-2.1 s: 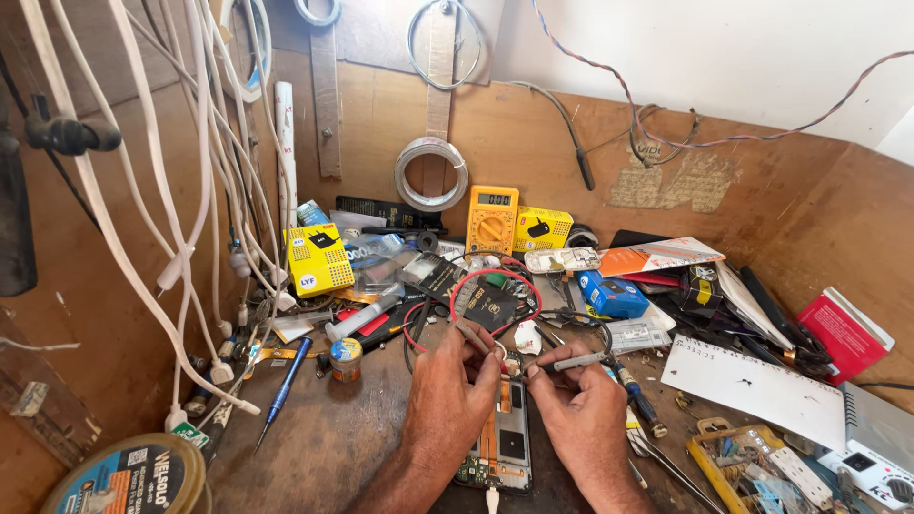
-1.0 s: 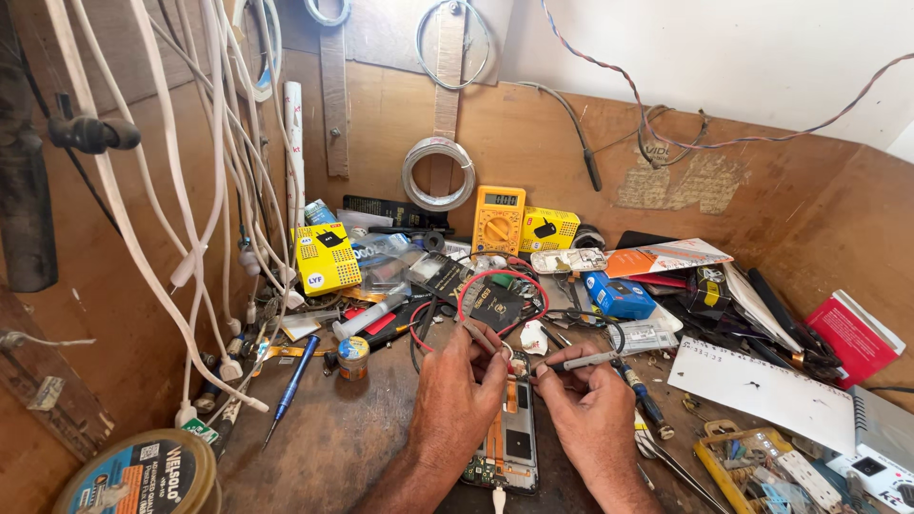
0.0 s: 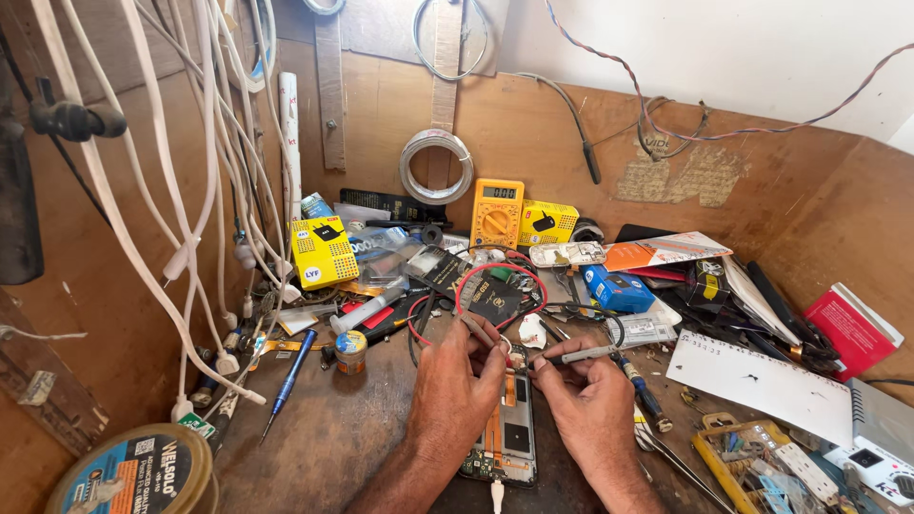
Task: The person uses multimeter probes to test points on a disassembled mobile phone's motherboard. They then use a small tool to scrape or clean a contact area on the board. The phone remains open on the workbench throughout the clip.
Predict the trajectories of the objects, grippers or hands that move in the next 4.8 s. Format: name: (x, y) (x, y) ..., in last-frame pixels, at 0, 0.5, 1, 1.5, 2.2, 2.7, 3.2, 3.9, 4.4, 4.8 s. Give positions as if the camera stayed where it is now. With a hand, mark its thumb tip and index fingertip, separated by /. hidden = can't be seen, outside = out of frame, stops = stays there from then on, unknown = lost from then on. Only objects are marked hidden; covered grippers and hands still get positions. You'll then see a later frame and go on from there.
disassembled mobile phone: (501, 424) (501, 424) (501, 424) (501, 424) (501, 424) (501, 424) (501, 421) (538, 455) (512, 463) (497, 453)
multimeter probe with red lead: (480, 331) (479, 331) (478, 331) (478, 331) (400, 301) (409, 311) (421, 326) (441, 354) stops
white charging cable: (497, 498) (497, 498) (497, 498) (497, 498) (497, 498) (497, 498) (497, 498) hidden hidden outside
small round magnifier lens: (498, 344) (498, 344) (498, 344) (498, 344) (498, 344) (498, 344) (459, 315) (402, 324) stops
left hand: (502, 349)/(494, 339) (502, 348)/(494, 339) (501, 348)/(493, 340) (501, 348)/(493, 340) (433, 294)/(427, 301) (435, 314)/(437, 337) (467, 326)/(447, 286) (527, 474)/(483, 392) outside/(432, 450) (455, 435)/(450, 430)
right hand: (541, 363)/(545, 358) (539, 365)/(543, 359) (545, 361)/(547, 357) (536, 363)/(543, 355) (541, 349)/(539, 337) (522, 372)/(526, 368) (505, 389)/(511, 335) (553, 373)/(549, 360) (548, 374)/(544, 359) (577, 372)/(573, 355)

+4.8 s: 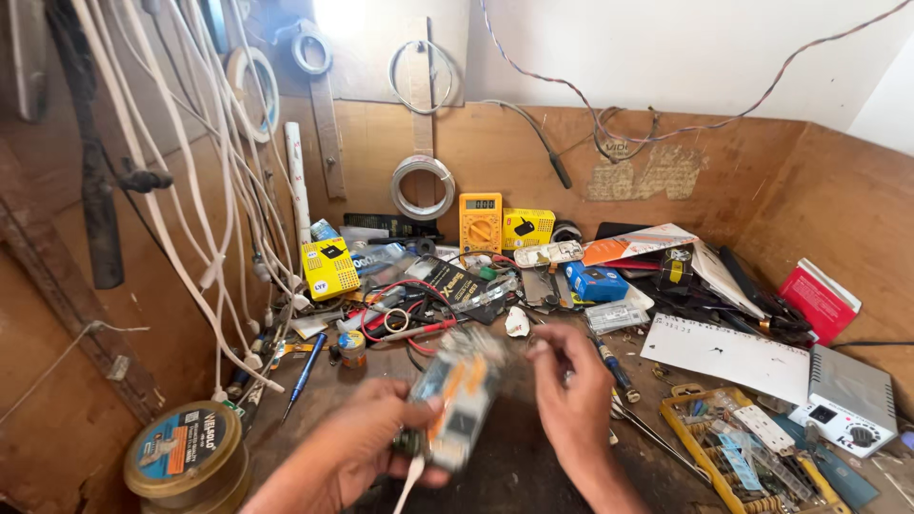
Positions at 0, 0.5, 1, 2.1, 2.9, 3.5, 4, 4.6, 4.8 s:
disassembled mobile phone: (454, 397) (451, 344) (396, 233) (518, 383) (499, 402) (494, 405) (491, 402) (489, 393) (488, 385)
white charging cable: (408, 483) (456, 486) (473, 490) (378, 450) (354, 425) (377, 414) (377, 353) stops
left hand: (439, 402)/(440, 402) (463, 384)/(456, 361) (431, 274)/(418, 251) (391, 364)/(416, 338) (335, 320)/(330, 304) (390, 307)/(360, 284) (416, 347)/(408, 319) (472, 372)/(461, 359) (480, 369)/(478, 359)
right hand: (540, 344)/(538, 331) (463, 410)/(449, 442) (482, 415)/(473, 448) (548, 344)/(533, 346) (521, 361)/(507, 356) (519, 363)/(506, 360) (521, 360)/(505, 360) (524, 357)/(510, 354) (529, 355)/(518, 349)

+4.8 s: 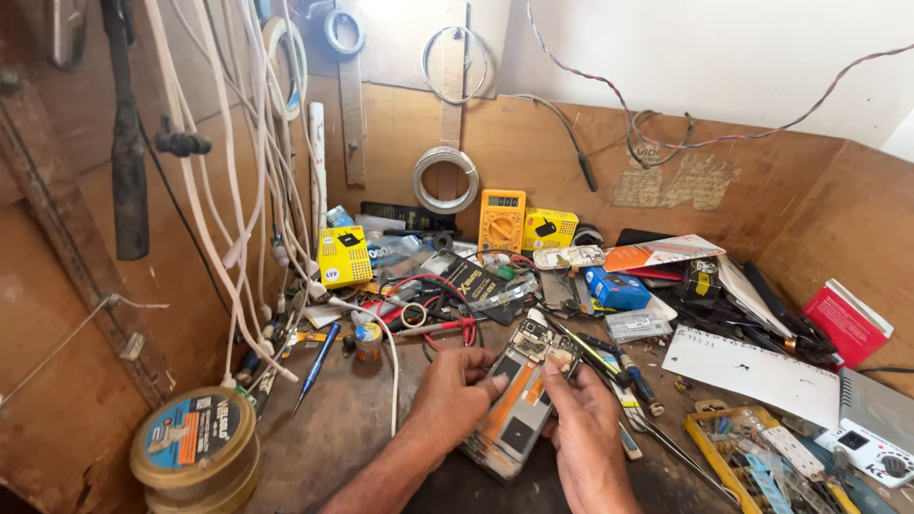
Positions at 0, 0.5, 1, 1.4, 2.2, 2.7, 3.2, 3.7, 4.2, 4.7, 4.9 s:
disassembled mobile phone: (521, 397) (507, 382) (508, 376) (500, 394) (505, 393) (502, 392) (500, 389) (503, 392) (501, 393) (498, 407) (498, 407)
tiny black phone component: hidden hidden hidden hidden hidden hidden hidden hidden (508, 329) (519, 335) (529, 339)
left hand: (503, 378)/(500, 367) (516, 371)/(495, 343) (535, 390)/(494, 337) (516, 350)/(516, 346) (504, 334)/(507, 328) (499, 332)/(501, 321) (492, 329)/(494, 318) (495, 329)/(497, 317) (495, 331)/(495, 320) (511, 331)/(511, 324) (522, 338)/(529, 333)
right hand: (556, 367)/(543, 361) (564, 357)/(546, 357) (555, 339)/(531, 347) (575, 340)/(552, 344) (556, 329)/(549, 329) (533, 329)/(536, 329) (526, 323)/(524, 333) (532, 320)/(530, 314) (515, 323)/(518, 320) (534, 343)/(540, 336) (530, 339)/(547, 318)

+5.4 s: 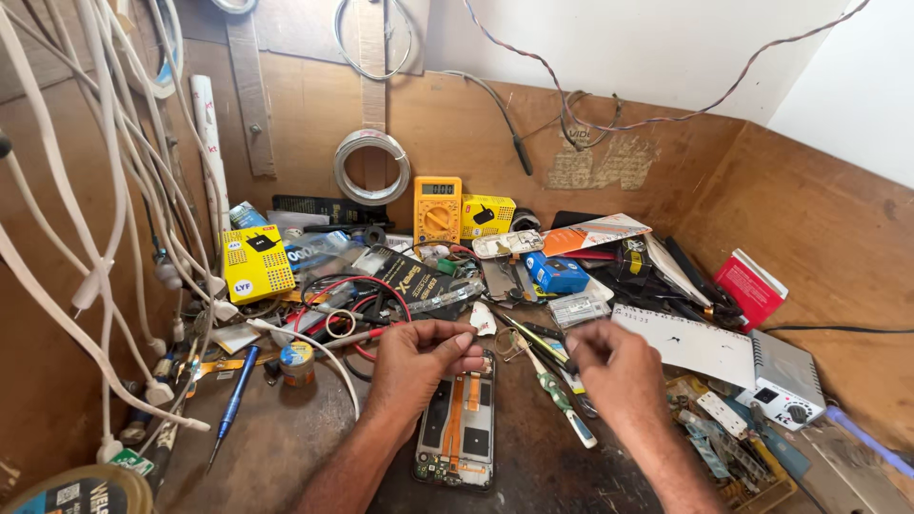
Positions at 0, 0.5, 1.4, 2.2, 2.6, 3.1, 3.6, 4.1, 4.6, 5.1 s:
green and white toothbrush: (557, 395) (583, 358) (493, 348) (484, 344) (466, 355) (465, 353) (466, 351) (495, 350) stops
tiny black phone component: (474, 334) (464, 335) (460, 328) (459, 326) (444, 325) (442, 324) (443, 327) (450, 327) stops
left hand: (464, 334)/(471, 332) (457, 332)/(467, 331) (448, 327)/(450, 307) (446, 323)/(443, 300) (440, 322)/(436, 301) (439, 323)/(433, 301) (439, 325)/(435, 303) (440, 327)/(432, 306) (442, 327)/(438, 304) (444, 327)/(445, 309)
right hand: (567, 347)/(567, 342) (579, 365)/(588, 357) (487, 346)/(478, 310) (485, 346)/(474, 308) (477, 359)/(464, 318) (476, 360)/(462, 319) (478, 351)/(465, 313) (483, 347)/(471, 312) (481, 349)/(472, 313) (484, 344)/(480, 313)

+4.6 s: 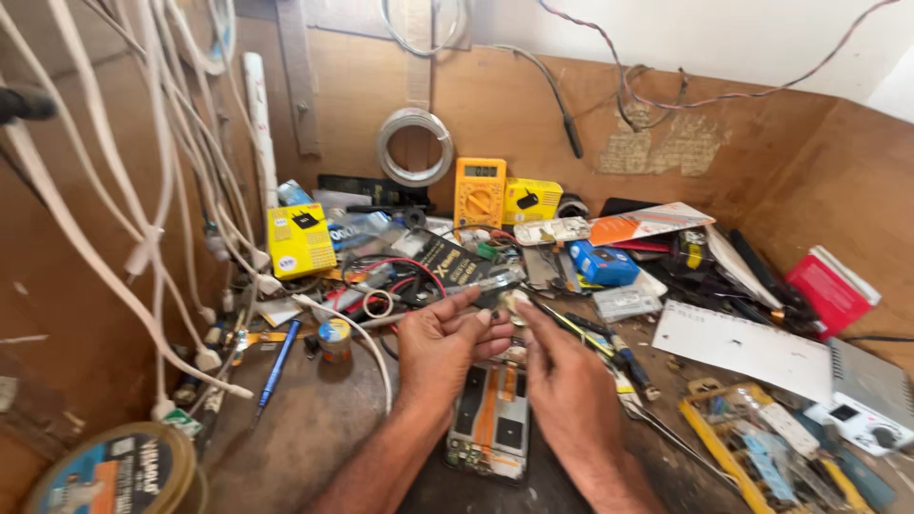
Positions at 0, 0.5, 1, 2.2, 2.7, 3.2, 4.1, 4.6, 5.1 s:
green and white toothbrush: (540, 340) (545, 340) (529, 337) (532, 341) (528, 342) (547, 335) (575, 322) (535, 336) (533, 346)
tiny black phone component: (494, 314) (494, 315) (489, 315) (488, 313) (485, 314) (513, 325) (495, 309) (499, 323) (497, 325)
left hand: (481, 311)/(478, 288) (483, 312)/(484, 294) (481, 312)/(479, 293) (477, 314)/(472, 290) (477, 312)/(472, 291) (505, 324)/(494, 289) (487, 309)/(490, 312) (494, 325)/(501, 307) (487, 324)/(457, 286)
right hand: (522, 337)/(513, 298) (525, 332)/(522, 299) (521, 341)/(511, 302) (524, 348)/(512, 309) (518, 345)/(507, 310) (525, 334)/(528, 328) (546, 326)/(543, 320) (528, 333)/(527, 304) (525, 347)/(516, 314)

